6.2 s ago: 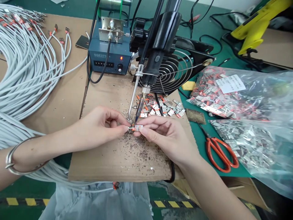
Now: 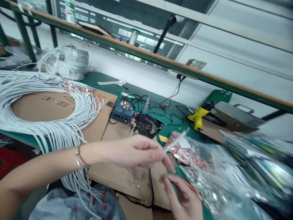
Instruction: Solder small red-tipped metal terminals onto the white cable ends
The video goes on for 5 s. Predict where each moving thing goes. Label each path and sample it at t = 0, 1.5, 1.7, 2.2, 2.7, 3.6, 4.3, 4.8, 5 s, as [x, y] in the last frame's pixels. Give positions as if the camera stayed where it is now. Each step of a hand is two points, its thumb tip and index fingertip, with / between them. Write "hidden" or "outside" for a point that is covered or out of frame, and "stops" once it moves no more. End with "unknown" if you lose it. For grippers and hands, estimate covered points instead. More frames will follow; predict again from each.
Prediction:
white cable: [168, 148] [128, 198] [127, 194] [120, 186] [117, 180] [119, 184] [120, 183] [125, 193] [126, 197]
orange-handled scissors: [189, 185] [189, 185] [189, 185] [182, 186] [170, 206] [140, 202] [181, 175] [180, 179] [180, 179]
left hand: [163, 152]/[165, 172] [132, 202]/[125, 210] [129, 200]/[125, 209] [121, 184]/[121, 187] [119, 182]/[119, 179] [121, 186]/[124, 192] [123, 182]/[115, 191] [128, 191]/[124, 202] [126, 196]/[124, 211]
right hand: [162, 181]/[158, 179] [129, 196]/[129, 195] [131, 189]/[133, 195] [181, 187]/[187, 190] [166, 219]/[166, 197] [138, 219]/[131, 207] [181, 177]/[181, 173] [126, 193]/[126, 196] [128, 194]/[128, 199]

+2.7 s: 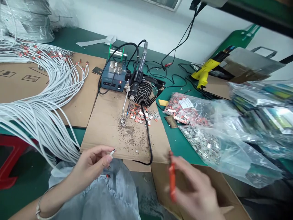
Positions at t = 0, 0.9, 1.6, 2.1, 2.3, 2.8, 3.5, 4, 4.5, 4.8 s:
white cable: [112, 153] [114, 157] [114, 157] [120, 165] [122, 168] [120, 168] [120, 173] [120, 182] [121, 166] [121, 165]
orange-handled scissors: [172, 174] [137, 177] [180, 135] [181, 139] stops
left hand: [114, 155]/[115, 151] [116, 159]/[121, 162] [116, 156]/[110, 164] [123, 164]/[121, 172] [122, 168]/[121, 178] [123, 167]/[118, 175] [122, 167]/[117, 182] [123, 174]/[115, 189] [120, 167]/[120, 175] [129, 167]/[118, 174]
right hand: [164, 176]/[165, 158] [136, 181]/[129, 172] [180, 136]/[179, 132] [121, 166]/[121, 168] [123, 166]/[124, 170] [125, 169]/[122, 170] [121, 171]/[115, 173] [121, 182]/[117, 185] [123, 165]/[123, 170] [122, 160]/[125, 169]

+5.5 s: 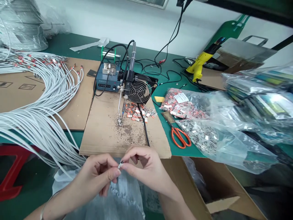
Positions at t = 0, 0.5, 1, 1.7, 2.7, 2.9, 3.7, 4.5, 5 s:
white cable: [119, 166] [119, 163] [106, 141] [117, 121] [120, 117] stops
red-tipped metal terminal: hidden hidden [147, 120] [137, 124] [125, 117] stops
left hand: [121, 168]/[115, 175] [122, 165]/[115, 174] [110, 143]/[105, 148] [120, 121]/[118, 124] [121, 118]/[119, 121] stops
right hand: [120, 165]/[120, 165] [121, 162]/[120, 170] [150, 119]/[148, 118] [138, 126]/[137, 126] [124, 117]/[126, 117] stops

